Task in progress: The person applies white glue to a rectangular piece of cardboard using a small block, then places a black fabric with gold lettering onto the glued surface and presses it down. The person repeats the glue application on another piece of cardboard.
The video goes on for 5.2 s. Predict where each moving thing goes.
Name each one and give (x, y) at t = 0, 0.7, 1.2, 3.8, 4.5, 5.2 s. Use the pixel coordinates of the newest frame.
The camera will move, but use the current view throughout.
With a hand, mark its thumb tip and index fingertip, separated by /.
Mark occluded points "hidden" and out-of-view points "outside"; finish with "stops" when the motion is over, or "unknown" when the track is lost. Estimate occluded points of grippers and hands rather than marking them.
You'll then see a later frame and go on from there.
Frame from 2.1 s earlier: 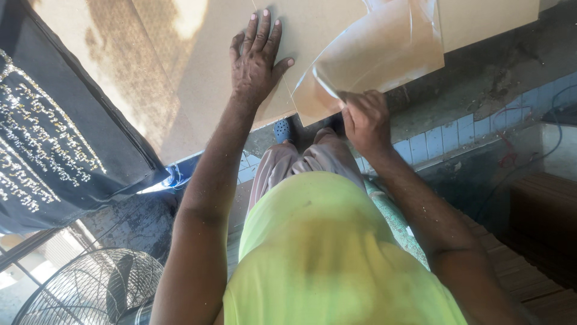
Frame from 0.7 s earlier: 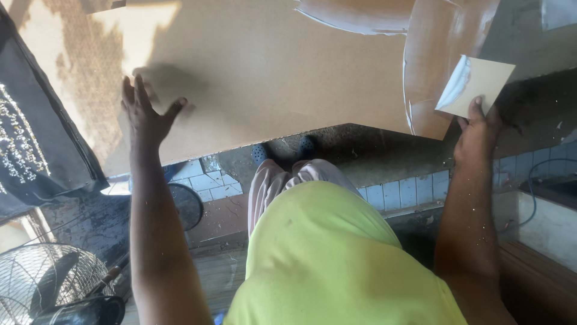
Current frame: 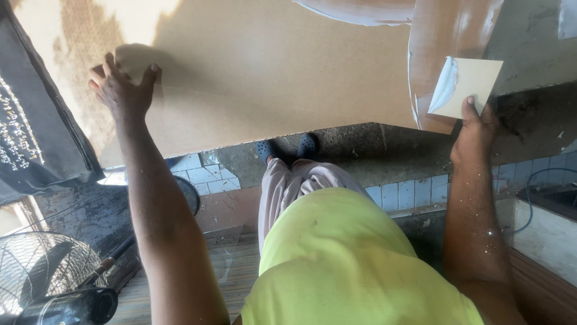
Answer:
small tan glue spreader card: (466, 88) (417, 104) (342, 122) (270, 46) (189, 121) (241, 102)
large rectangular brown cardboard sheet: (311, 59) (305, 66) (288, 61) stops
left hand: (157, 71)/(107, 57) (162, 155)/(134, 140) (161, 150)/(146, 140) outside (123, 89)/(97, 75) (124, 89)/(100, 76)
right hand: (471, 97)/(472, 88) (419, 132)/(417, 115) (366, 138)/(363, 132) (273, 63)/(278, 58) (208, 130)/(203, 123) (259, 123)/(257, 114)

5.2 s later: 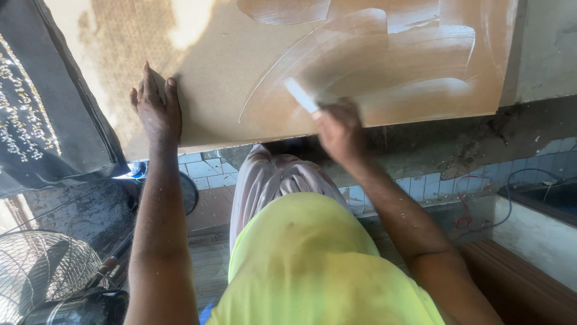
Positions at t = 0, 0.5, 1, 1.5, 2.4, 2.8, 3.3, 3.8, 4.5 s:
small tan glue spreader card: (303, 97) (368, 93) (450, 67) (250, 131) (289, 114) (334, 113) (332, 60) (240, 103) (304, 134)
large rectangular brown cardboard sheet: (329, 54) (329, 54) (329, 54) (329, 54) (352, 77) (345, 79) (347, 78) (347, 79) (352, 67)
left hand: (171, 78)/(144, 62) (174, 74)/(146, 59) (176, 74)/(149, 61) (174, 77)/(149, 63) (185, 68)/(165, 58) (184, 59)/(179, 56) (190, 56)/(185, 53) (197, 55)/(192, 53) (220, 57)/(213, 53)
right hand: (320, 119)/(320, 110) (375, 118)/(379, 121) (445, 91)/(446, 86) (268, 138)/(265, 132) (293, 140)/(291, 125) (326, 134)/(327, 124) (331, 67)/(330, 57) (246, 132)/(242, 122) (321, 157)/(323, 154)

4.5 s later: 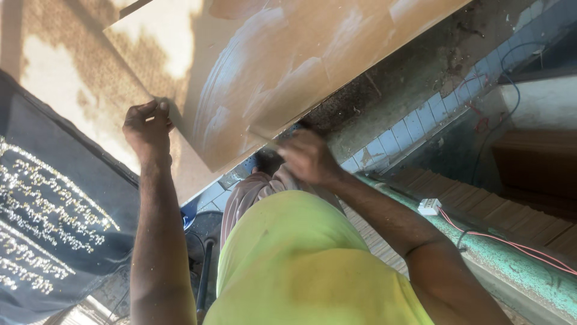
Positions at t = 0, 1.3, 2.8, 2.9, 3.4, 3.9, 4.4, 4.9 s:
small tan glue spreader card: (268, 134) (206, 67) (452, 0) outside outside outside outside outside
large rectangular brown cardboard sheet: (288, 50) (277, 57) (160, 15) outside outside outside stops
left hand: (162, 104)/(156, 103) (131, 133)/(127, 133) outside (28, 159)/(34, 149) (266, 127)/(271, 124) (288, 131)/(297, 140) outside outside
right hand: (294, 147)/(294, 144) (225, 87)/(225, 89) (447, 25)/(445, 17) (469, 7)/(465, 3) outside outside outside outside

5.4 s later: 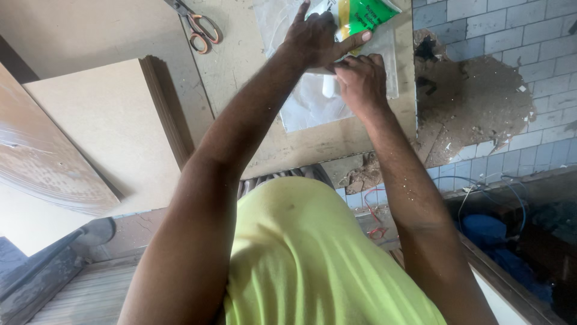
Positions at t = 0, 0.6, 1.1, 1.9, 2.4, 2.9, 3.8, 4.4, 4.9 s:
small tan glue spreader card: (326, 69) (335, 111) (334, 149) (97, 221) (125, 201) (47, 232) (255, 254) (208, 199) (220, 193)
large rectangular brown cardboard sheet: (32, 162) (32, 162) (32, 162) (91, 167) (82, 163) (82, 163) (101, 167) (50, 168) (47, 171)
left hand: (366, 40)/(333, 32) (252, 72)/(261, 65) outside (29, 209)/outside (35, 200)/(7, 182) (28, 196)/(7, 178) (39, 206)/outside (1, 250)/outside outside
right hand: (339, 73)/(337, 72) (347, 116)/(340, 106) (331, 160)/(333, 152) (125, 236)/(106, 230) (135, 217)/(129, 209) (54, 246)/(48, 240) (250, 268)/(258, 253) (207, 215)/(219, 201) (217, 206)/(228, 193)

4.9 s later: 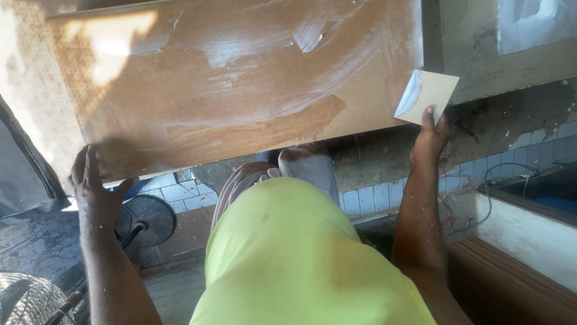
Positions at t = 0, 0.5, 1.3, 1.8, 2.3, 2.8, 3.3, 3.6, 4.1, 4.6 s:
small tan glue spreader card: (426, 97) (432, 98) (330, 120) (329, 90) (217, 173) (167, 172) (186, 131) (219, 34) (119, 141) (101, 152)
large rectangular brown cardboard sheet: (248, 77) (240, 80) (258, 71) stops
left hand: (137, 182)/(92, 148) (136, 178)/(105, 163) (141, 180)/(109, 167) (140, 177)/(99, 156) (141, 173)/(83, 151) (140, 176)/(73, 154) (141, 175)/(84, 154) (139, 175)/(81, 155) (130, 177)/(78, 153) (108, 169)/(101, 152)
right hand: (430, 108)/(428, 101) (434, 111)/(432, 108) (336, 144)/(336, 131) (339, 116)/(337, 104) (240, 168)/(240, 165) (185, 173)/(184, 170) (204, 139)/(207, 137) (228, 40)/(231, 43) (142, 145)/(140, 144) (125, 149)/(124, 152)

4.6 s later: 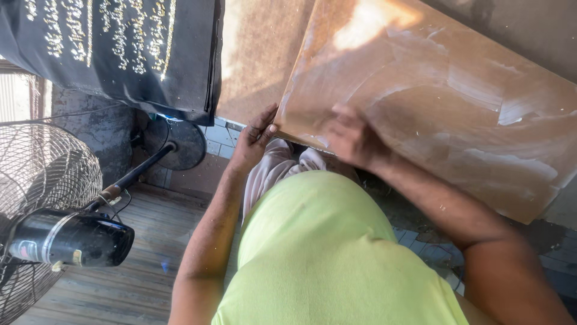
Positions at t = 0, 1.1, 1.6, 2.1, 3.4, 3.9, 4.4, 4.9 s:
small tan glue spreader card: (308, 122) (331, 129) (329, 166) outside (313, 37) (340, 94) (490, 94) (507, 204)
left hand: (275, 125)/(274, 104) (274, 126)/(274, 106) (271, 126)/(267, 108) (270, 127)/(269, 107) (274, 114)/(277, 94) (225, 122)/(223, 102) (238, 110)/(235, 95) (269, 113)/(267, 97)
right hand: (333, 133)/(331, 136) (351, 148)/(345, 144) (346, 170)/(345, 167) (571, 127)/(565, 128) (333, 67)/(327, 57) (354, 119)/(354, 117) (468, 125)/(473, 116) (523, 219)/(517, 215)

